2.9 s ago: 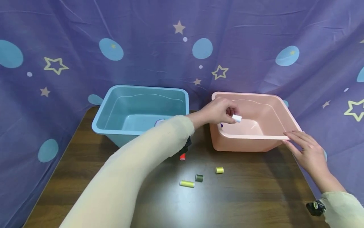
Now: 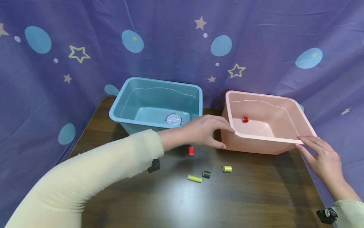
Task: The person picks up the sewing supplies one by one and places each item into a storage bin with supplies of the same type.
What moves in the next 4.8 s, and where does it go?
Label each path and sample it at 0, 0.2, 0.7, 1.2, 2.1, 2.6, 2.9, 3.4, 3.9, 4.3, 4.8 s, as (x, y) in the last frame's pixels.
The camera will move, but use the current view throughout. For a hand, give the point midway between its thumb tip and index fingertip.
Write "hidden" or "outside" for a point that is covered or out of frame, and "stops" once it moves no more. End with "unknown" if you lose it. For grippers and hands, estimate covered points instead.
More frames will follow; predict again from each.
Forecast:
bright orange thread spool: (191, 151) (191, 151) (191, 151) (191, 151) (191, 151) (191, 153) (192, 155) (198, 156) (203, 155) (211, 152) (222, 146)
left hand: (226, 140) (221, 145) (206, 154) (195, 154) (191, 152) (191, 153) (191, 155) (197, 156) (201, 156) (210, 153) (221, 146)

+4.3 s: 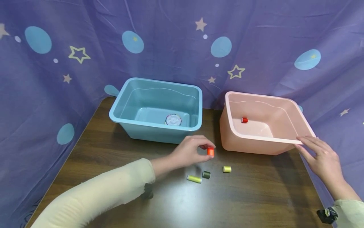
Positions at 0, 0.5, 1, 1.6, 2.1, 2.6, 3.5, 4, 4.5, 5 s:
bright orange thread spool: (210, 152) (222, 146) (231, 135) (239, 118) (243, 110) (251, 111) hidden hidden hidden hidden
left hand: (210, 153) (221, 147) (230, 136) (238, 120) (243, 110) (251, 110) (253, 114) (249, 116) (239, 122) (225, 130)

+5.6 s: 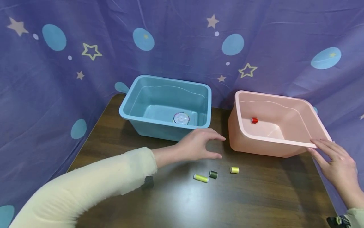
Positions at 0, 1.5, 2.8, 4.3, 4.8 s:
long yellow thread spool: (201, 179) (201, 179) (201, 178) (209, 158) (216, 149)
left hand: (219, 149) (202, 169) (198, 179) (206, 160) (214, 150)

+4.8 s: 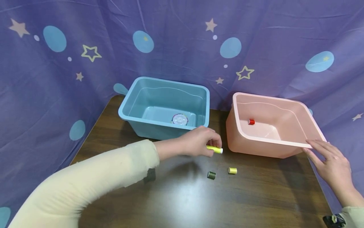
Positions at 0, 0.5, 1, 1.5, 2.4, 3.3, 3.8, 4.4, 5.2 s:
long yellow thread spool: (214, 149) (223, 137) (229, 124) (239, 117) (259, 117) (263, 121) (252, 135) hidden hidden
left hand: (212, 151) (220, 138) (227, 125) (237, 119) (255, 118) (259, 122) (259, 123) (259, 124) (249, 133)

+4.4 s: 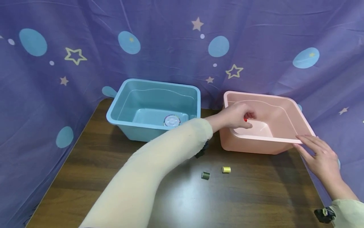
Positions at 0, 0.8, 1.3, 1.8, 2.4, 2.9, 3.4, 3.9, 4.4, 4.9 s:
left hand: (249, 123) (240, 132) (231, 145) (221, 156) (210, 163) (207, 169) (205, 174) (203, 177) (203, 177) (206, 175)

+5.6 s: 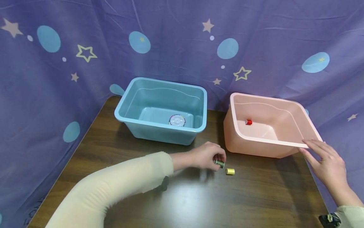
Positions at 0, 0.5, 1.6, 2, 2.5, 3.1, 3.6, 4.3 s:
dark green thread spool: (220, 163) (226, 155) (246, 132) (254, 127) (260, 123) (262, 122) (261, 121) hidden
left hand: (217, 164) (224, 156) (242, 133) (250, 128) (255, 124) (259, 123) stops

